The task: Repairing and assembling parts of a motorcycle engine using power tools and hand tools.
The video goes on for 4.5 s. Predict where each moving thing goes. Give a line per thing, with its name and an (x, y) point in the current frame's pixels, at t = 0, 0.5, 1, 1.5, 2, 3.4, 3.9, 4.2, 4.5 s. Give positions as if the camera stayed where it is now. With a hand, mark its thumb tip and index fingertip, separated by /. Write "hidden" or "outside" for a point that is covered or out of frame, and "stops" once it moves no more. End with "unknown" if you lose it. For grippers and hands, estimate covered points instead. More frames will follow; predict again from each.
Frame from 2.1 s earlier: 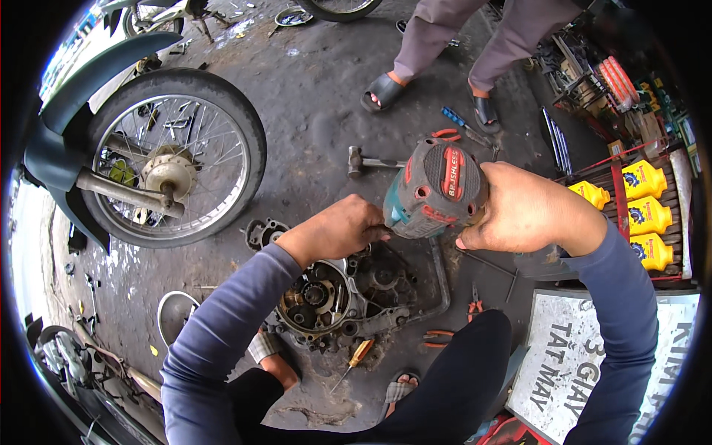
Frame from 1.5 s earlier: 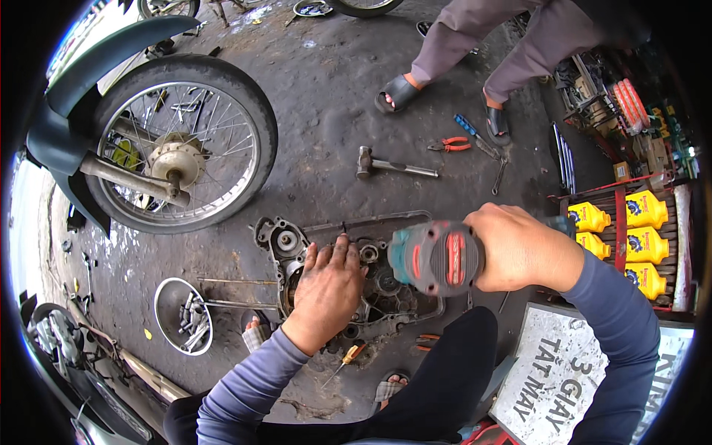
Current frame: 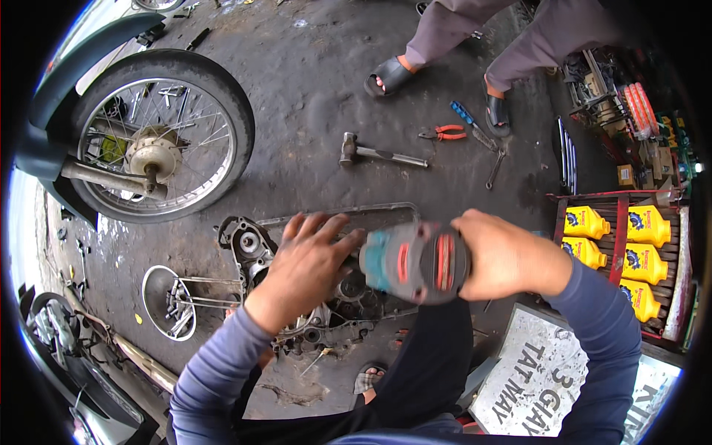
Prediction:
teal cordless impact wrench: (416, 263) (431, 216) (381, 262) (430, 256) (431, 336) (424, 281) (415, 249) (409, 221) (317, 220)
left hand: (341, 268)/(348, 240) (365, 245)/(371, 234) (315, 278)/(309, 240) (335, 298)/(319, 251) (323, 292)/(319, 257) (332, 294)/(319, 250) (354, 257)/(369, 244) (343, 255)/(346, 247) (291, 260)/(292, 254)
right hand: (450, 281)/(439, 258) (456, 251)/(449, 232) (439, 245)/(433, 229) (448, 299)/(441, 257) (455, 347)/(445, 305) (448, 323)/(434, 269) (440, 279)/(448, 257) (432, 263)/(435, 232) (350, 254)/(357, 233)

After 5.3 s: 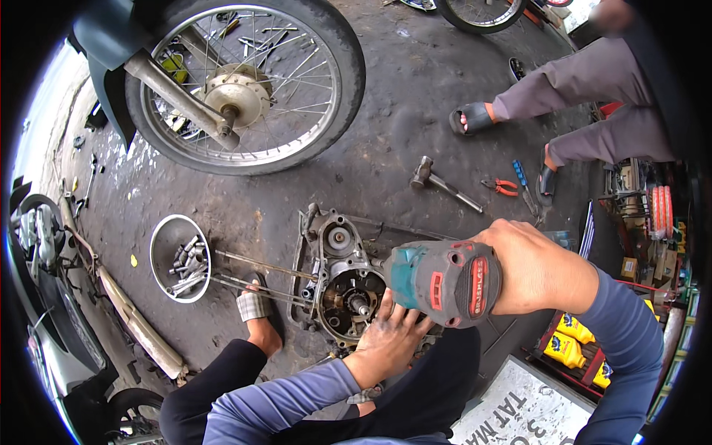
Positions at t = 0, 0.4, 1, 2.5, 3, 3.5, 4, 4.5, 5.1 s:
teal cordless impact wrench: (447, 281) (444, 276) (441, 262) (442, 220) (465, 317) (454, 335) (464, 347) (455, 362) (487, 336)
left hand: (412, 354)/(436, 305) (416, 340)/(436, 306) (417, 338)/(432, 311) (365, 247)/(371, 242) (387, 324)/(395, 311) (382, 346)/(397, 297) (389, 352)/(388, 292) (389, 354)/(393, 299) (388, 332)/(404, 322)
right hand: (482, 287)/(480, 259) (480, 296)/(483, 270) (478, 292)/(481, 269) (473, 272)/(471, 250) (482, 356)/(483, 327) (477, 362)/(481, 343) (483, 376)/(484, 355) (488, 373)/(493, 354) (497, 375)/(502, 337)

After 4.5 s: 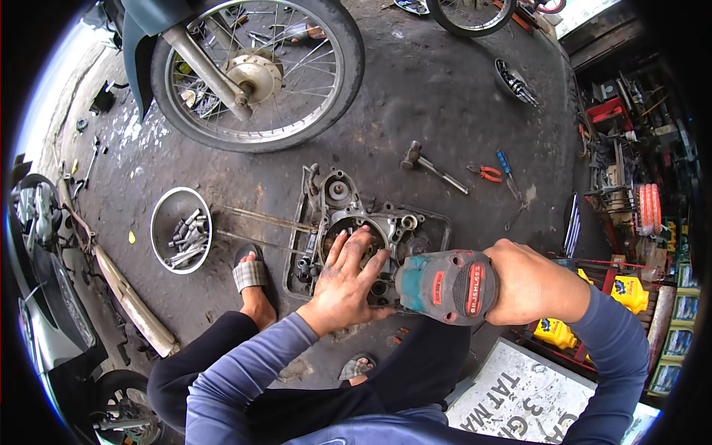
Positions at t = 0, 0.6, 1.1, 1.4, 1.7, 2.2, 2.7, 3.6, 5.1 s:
teal cordless impact wrench: (448, 287) (471, 257) (511, 289) (498, 318) (495, 316) (505, 307) stops
left hand: (385, 307)/(388, 247) (383, 279)/(398, 268) (484, 300)/(492, 285) (393, 281)/(402, 270) (365, 280)/(378, 272) (366, 282)/(376, 276) (380, 279)/(396, 265) (142, 280)/(137, 250) (121, 331)/(120, 330)
right hand: (480, 302)/(483, 286) (489, 305)/(489, 270) (518, 293)/(510, 301) (506, 313)/(492, 323) (502, 310)/(491, 319) (492, 283)/(495, 281) (391, 282)/(393, 267) (441, 268)/(444, 263) (222, 284)/(228, 274)

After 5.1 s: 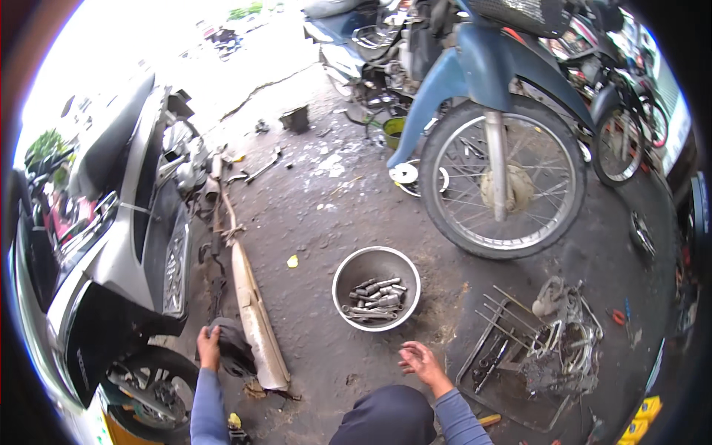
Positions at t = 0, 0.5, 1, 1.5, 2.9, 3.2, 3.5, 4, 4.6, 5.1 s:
dark gray rag: (231, 345) (353, 347) (343, 366) (329, 363) stops
long steel bolt: hidden hidden hidden hidden hidden hidden (594, 369) (586, 389) hidden hidden
left hand: (215, 328)/(211, 324) (338, 365)/(336, 349) (329, 337)/(332, 347) (521, 365)/(541, 344) (533, 440)/(542, 433) (564, 388)/(574, 379) (582, 396)/(593, 390) (520, 425)/(527, 419) outside/(531, 442) (565, 428)/(577, 422)
right hand: (401, 352)/(402, 345) (356, 325)/(355, 337) (345, 382)/(350, 371) (558, 383)/(561, 377) (566, 411)/(573, 403) (589, 386)/(589, 380) (592, 381)/(594, 374) (588, 394)/(593, 390) unknown

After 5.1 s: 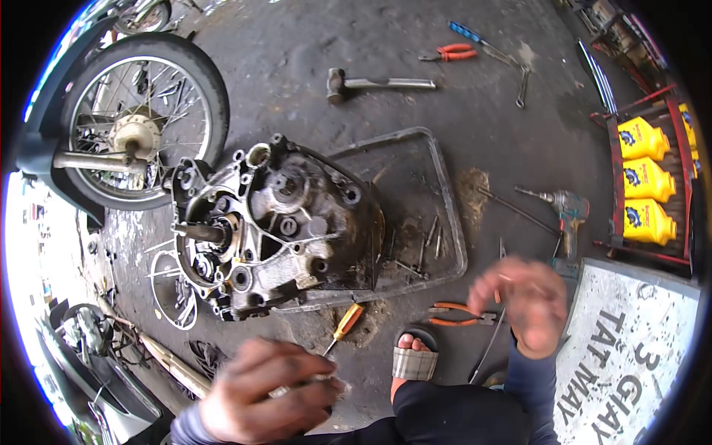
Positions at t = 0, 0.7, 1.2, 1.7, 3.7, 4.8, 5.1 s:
motorcycle engine crankcase: (269, 228) (269, 228) (269, 228) (269, 228) (269, 228) (265, 207) (231, 241)
dark gray rag: (208, 358) (208, 358) (208, 358) (208, 358) (227, 360) (207, 349) (207, 349)
left hand: (323, 392)/(329, 385) (303, 148)/(306, 142) (251, 101)/(262, 95) (228, 188)/(238, 179) (232, 356)/(234, 352) (365, 281)/(385, 272) (332, 289)/(348, 286)
right hand: (540, 302)/(501, 268) (418, 220)/(415, 198) (301, 167)/(291, 144) (427, 238)/(426, 225) (242, 375)/(235, 367) (185, 269)/(197, 232) (166, 280)/(177, 242)

